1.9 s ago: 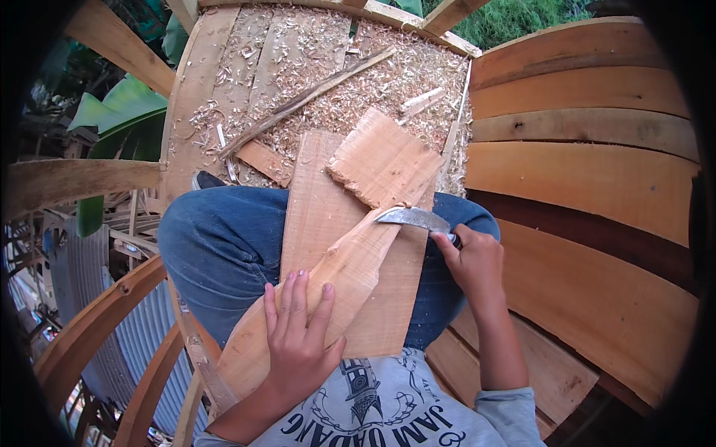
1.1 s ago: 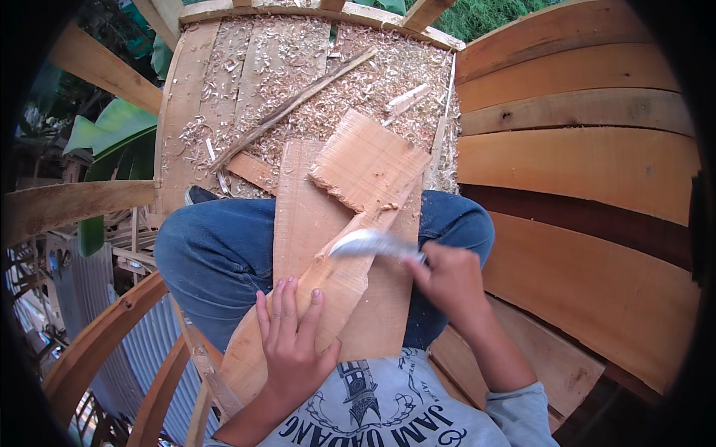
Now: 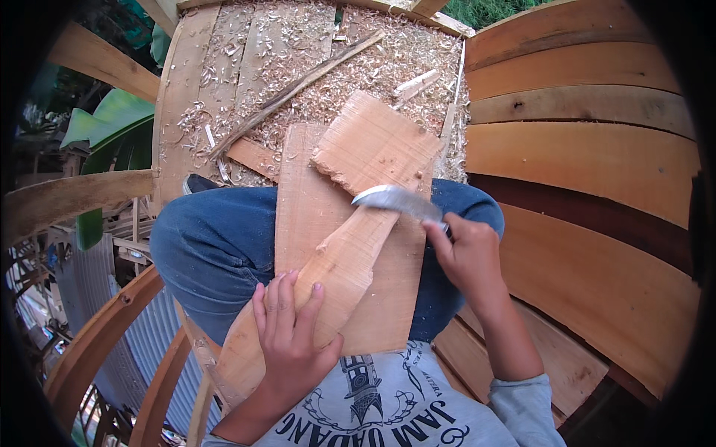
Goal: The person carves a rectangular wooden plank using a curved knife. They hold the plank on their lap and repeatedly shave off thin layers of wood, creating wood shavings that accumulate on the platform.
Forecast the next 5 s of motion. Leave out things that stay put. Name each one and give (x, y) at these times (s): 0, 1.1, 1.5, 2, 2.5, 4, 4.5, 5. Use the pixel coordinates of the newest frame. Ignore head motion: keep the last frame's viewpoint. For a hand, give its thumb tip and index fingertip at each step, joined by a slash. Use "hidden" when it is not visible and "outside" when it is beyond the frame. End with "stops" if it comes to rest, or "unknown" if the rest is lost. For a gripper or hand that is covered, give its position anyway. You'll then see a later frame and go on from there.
paddle-shaped wooden plank: (354, 246) (350, 245) (354, 245) (351, 248) (349, 245) (345, 264) (341, 277) (344, 271)
curved knife: (409, 203) (443, 161) (409, 204) (438, 186) (405, 229) (415, 227) (390, 264) (410, 252)
left hand: (332, 335)/(319, 289) (330, 337)/(318, 290) (325, 336)/(321, 289) (330, 329)/(315, 281) (328, 330)/(315, 280) (330, 352)/(308, 281) (332, 348)/(311, 291) (336, 347)/(310, 295)
right hand: (422, 223)/(448, 237) (438, 201)/(460, 219) (449, 186)/(464, 210) (444, 210)/(452, 230) (414, 247)/(435, 261) (424, 245)/(451, 261) (402, 281)/(437, 290) (424, 273)/(450, 285)

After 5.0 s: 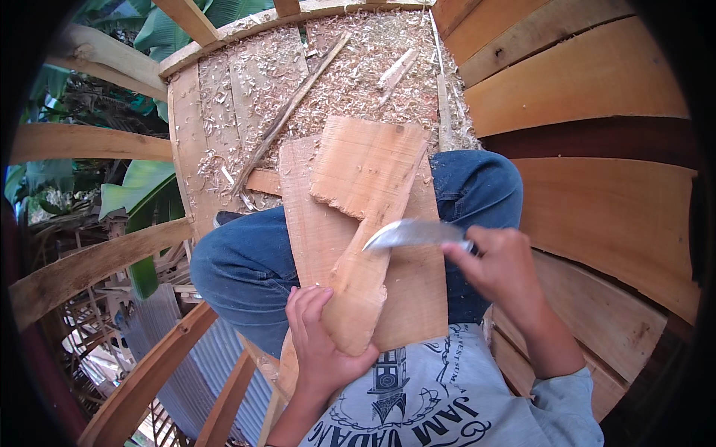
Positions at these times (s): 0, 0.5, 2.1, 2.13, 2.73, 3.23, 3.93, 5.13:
paddle-shaped wooden plank: (362, 264) (361, 262) (395, 281) (396, 282) (408, 277) (420, 285) stops
curved knife: (425, 232) (463, 157) (421, 302) (422, 302) (453, 281) (483, 229) (463, 263) (515, 171)
left hand: (371, 339)/(330, 291) (367, 338)/(332, 293) (387, 391)/(362, 312) (387, 391)/(363, 312) (395, 389)/(375, 317) (402, 386)/(385, 318) (402, 385)/(385, 317) (398, 389)/(380, 322)
right hand: (440, 249)/(477, 257) (472, 186)/(501, 204) (437, 318)/(474, 310) (438, 317)/(475, 310) (467, 295)/(502, 300) (487, 255)/(521, 266) (467, 279)/(508, 278) (519, 198)/(536, 224)

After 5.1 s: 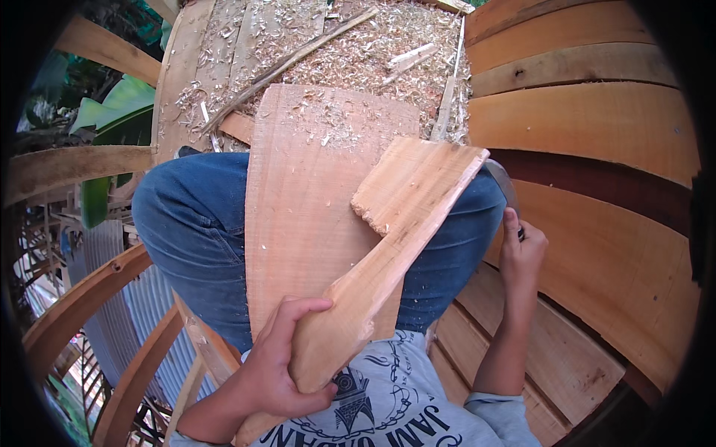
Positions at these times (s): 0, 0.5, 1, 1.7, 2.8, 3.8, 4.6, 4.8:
curved knife: (505, 188) (413, 268) (497, 185) (435, 234) (465, 193) (461, 194) (445, 225) (504, 154)
left hand: (331, 385)/(327, 304) (332, 385)/(328, 299) (330, 383)/(325, 296) (332, 382)/(329, 294) (336, 383)/(331, 300) (330, 382)/(323, 299) (344, 366)/(340, 284) (347, 367)/(343, 290)
right hand: (503, 214)/(510, 246) (408, 285)/(454, 284) (496, 205)/(505, 238) (428, 250)/(471, 256) (465, 208)/(492, 235) (455, 213)/(475, 231) (444, 237)/(444, 229) (499, 183)/(488, 212)

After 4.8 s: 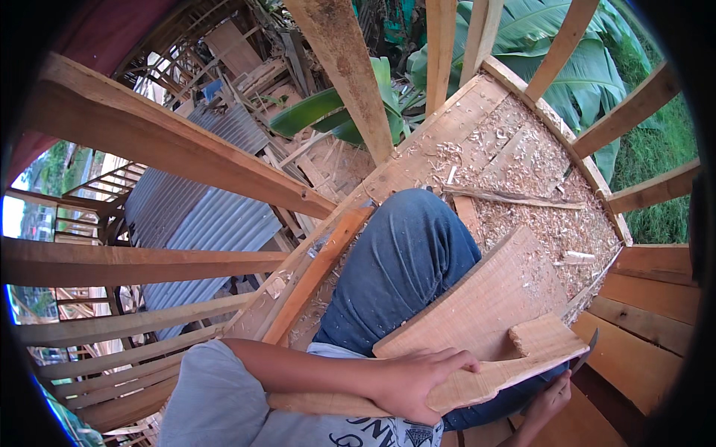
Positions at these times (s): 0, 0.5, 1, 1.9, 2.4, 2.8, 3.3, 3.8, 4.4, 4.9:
paddle-shaped wooden plank: (501, 374) (500, 366) (492, 368) (486, 315) (488, 329) (480, 333) (476, 338) (483, 330) (472, 322) (474, 313)
curved knife: (584, 355) (579, 354) (514, 370) (515, 358) (496, 353) (561, 348) (502, 352) (491, 353) (544, 332) (543, 321)
left hand: (435, 412)/(477, 367) (420, 417)/(459, 368) (422, 413)/(460, 365) (416, 375)/(454, 318) (418, 383)/(456, 332) (415, 384)/(452, 333) (414, 383)/(456, 333) (417, 380)/(455, 331) (409, 372)/(444, 320) (409, 368)/(442, 316)
right hand: (568, 371)/(548, 384) (567, 371)/(549, 386) (514, 380)/(518, 388) (507, 371)/(504, 376) (495, 366)/(499, 382) (550, 362)/(542, 381) (504, 363)/(510, 381) (492, 367)/(496, 381) (541, 347)/(528, 365) (541, 336)/(533, 357)

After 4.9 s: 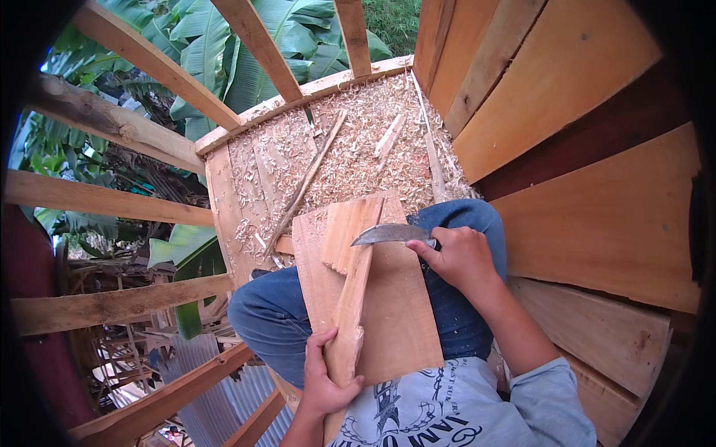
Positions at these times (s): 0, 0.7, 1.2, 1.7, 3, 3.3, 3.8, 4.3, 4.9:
paddle-shaped wooden plank: (350, 302) (306, 297) (317, 300) (332, 307) (359, 300) (361, 305) (351, 304) (395, 312) (346, 308)
curved knife: (401, 232) (414, 206) (337, 318) (356, 280) (370, 305) (395, 241) (381, 267) (428, 175) (437, 235)
left hand: (361, 379)/(332, 332) (327, 375)/(302, 324) (328, 400)/(306, 339) (345, 397)/(322, 335) (362, 401)/(341, 338) (367, 396)/(343, 338) (361, 394)/(336, 333) (381, 408)/(363, 348) (360, 387)/(327, 334)
right hand: (409, 245)/(442, 249) (424, 236)/(431, 240) (353, 328)/(380, 317) (367, 295)/(410, 283) (380, 318)/(418, 305) (402, 254)/(434, 256) (381, 283)/(421, 272) (425, 197)/(440, 221) (433, 250)/(439, 260)

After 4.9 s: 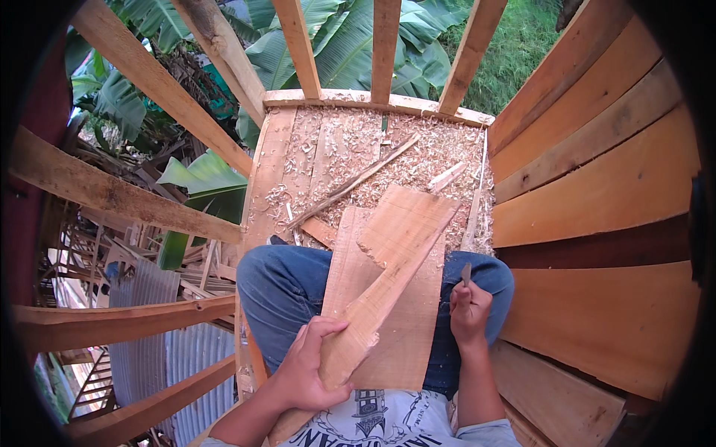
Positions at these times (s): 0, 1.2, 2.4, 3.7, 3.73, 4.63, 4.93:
paddle-shaped wooden plank: (370, 306) (390, 304) (386, 299) (377, 305) (377, 305) stops
curved knife: (465, 276) (403, 330) (475, 273) (474, 282) (475, 282) (425, 301) (490, 251)
left hand: (350, 385)/(344, 324) (360, 386)/(358, 329) (354, 374)/(351, 320) (351, 370)/(348, 317) stops
right hand: (461, 286)/(455, 298) (407, 327)/(433, 329) (470, 306)/(480, 302) (469, 324)/(455, 316) (467, 325)/(456, 316) (433, 309)/(465, 320) (480, 274)/(500, 296)

